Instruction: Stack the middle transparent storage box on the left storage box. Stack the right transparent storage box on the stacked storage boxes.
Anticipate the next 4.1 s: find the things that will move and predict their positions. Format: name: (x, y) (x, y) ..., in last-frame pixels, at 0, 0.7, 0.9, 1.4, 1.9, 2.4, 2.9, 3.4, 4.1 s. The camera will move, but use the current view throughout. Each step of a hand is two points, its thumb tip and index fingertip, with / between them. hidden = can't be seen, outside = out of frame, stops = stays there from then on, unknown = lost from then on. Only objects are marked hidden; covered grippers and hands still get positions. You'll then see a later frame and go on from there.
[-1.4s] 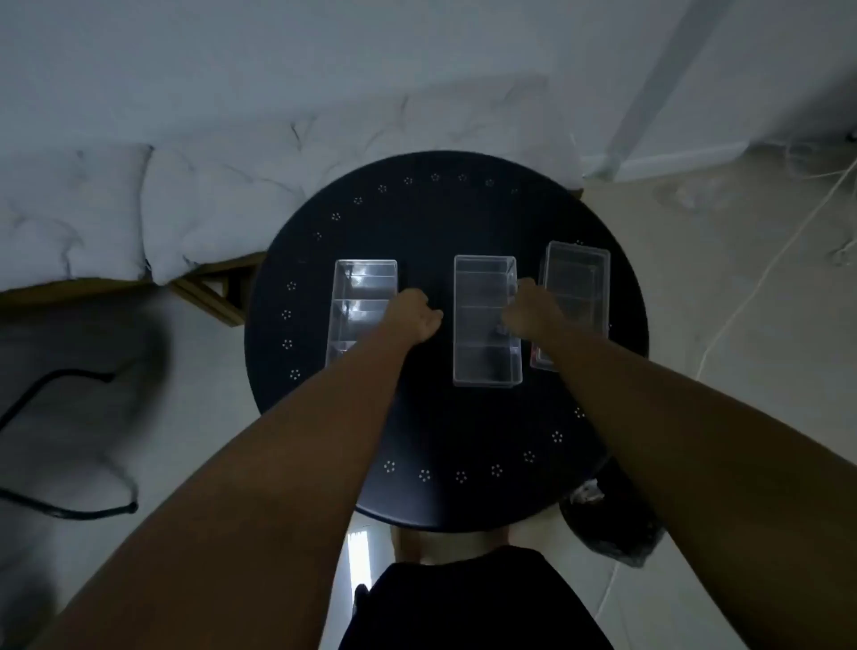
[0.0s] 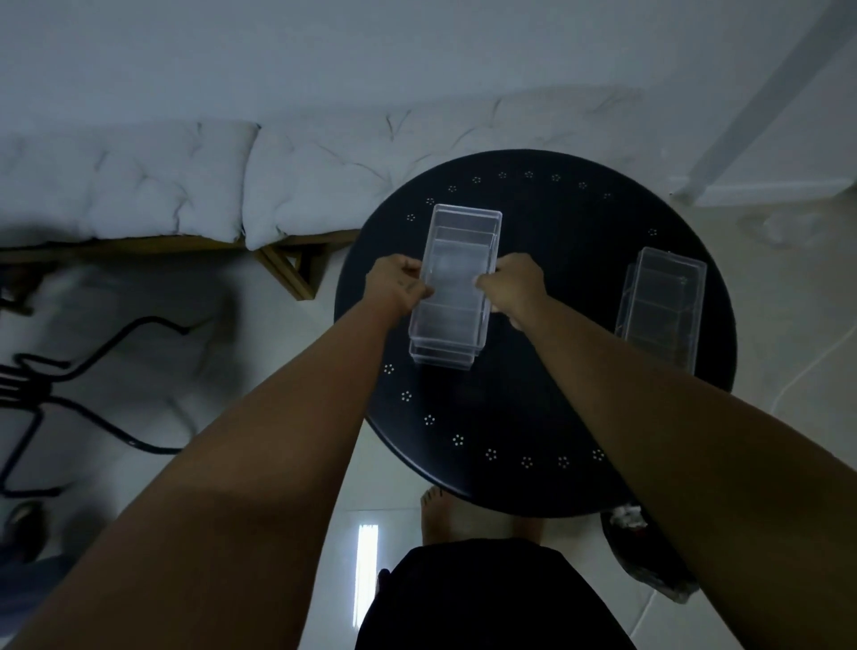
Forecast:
transparent storage box: (662, 314) (662, 314) (662, 314) (662, 314) (666, 314) (655, 286) (554, 246) (463, 264) (452, 274)
left hand: (431, 295)/(421, 277) (428, 306)/(418, 289) (431, 299)/(414, 276) (579, 273)/(575, 266) (633, 310)/(642, 311) (640, 301)/(617, 285) (536, 247)/(517, 241) (435, 272)/(431, 261) (426, 286)/(421, 271)
right hand: (482, 286)/(483, 282) (476, 303)/(475, 296) (479, 293)/(486, 285) (644, 281)/(645, 278) (684, 326)/(687, 332) (672, 308)/(670, 301) (579, 263)/(577, 260) (490, 279)/(490, 274) (480, 291)/(480, 282)

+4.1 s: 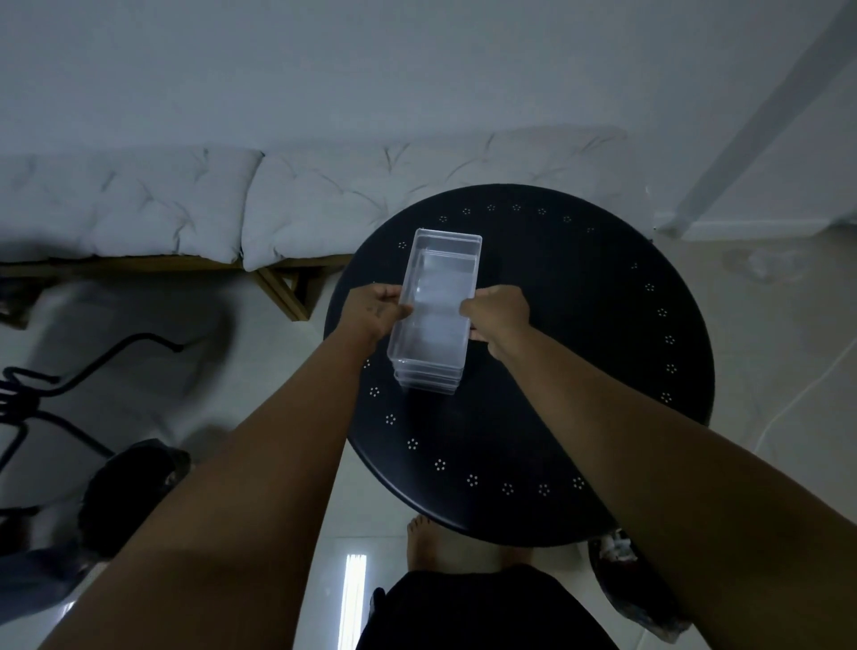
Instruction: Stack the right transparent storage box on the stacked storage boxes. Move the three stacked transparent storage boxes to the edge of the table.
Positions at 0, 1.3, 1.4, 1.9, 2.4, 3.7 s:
transparent storage box: (434, 315) (437, 307) (435, 309) (453, 293) (484, 224) (504, 190)
transparent storage box: (437, 300) (435, 299) (433, 301) (449, 281) (483, 202) (508, 166)
transparent storage box: (434, 331) (435, 316) (433, 318) (453, 306) (481, 245) (499, 214)
left hand: (411, 311)/(408, 296) (381, 365)/(407, 359) (384, 357)/(405, 342) (385, 316)/(414, 303) (419, 197)/(442, 205) (443, 153)/(467, 170)
right hand: (463, 317)/(464, 308) (474, 225)/(449, 262) (472, 230)/(452, 264) (504, 251)/(488, 263) (546, 209)/(526, 222) (572, 157)/(556, 177)

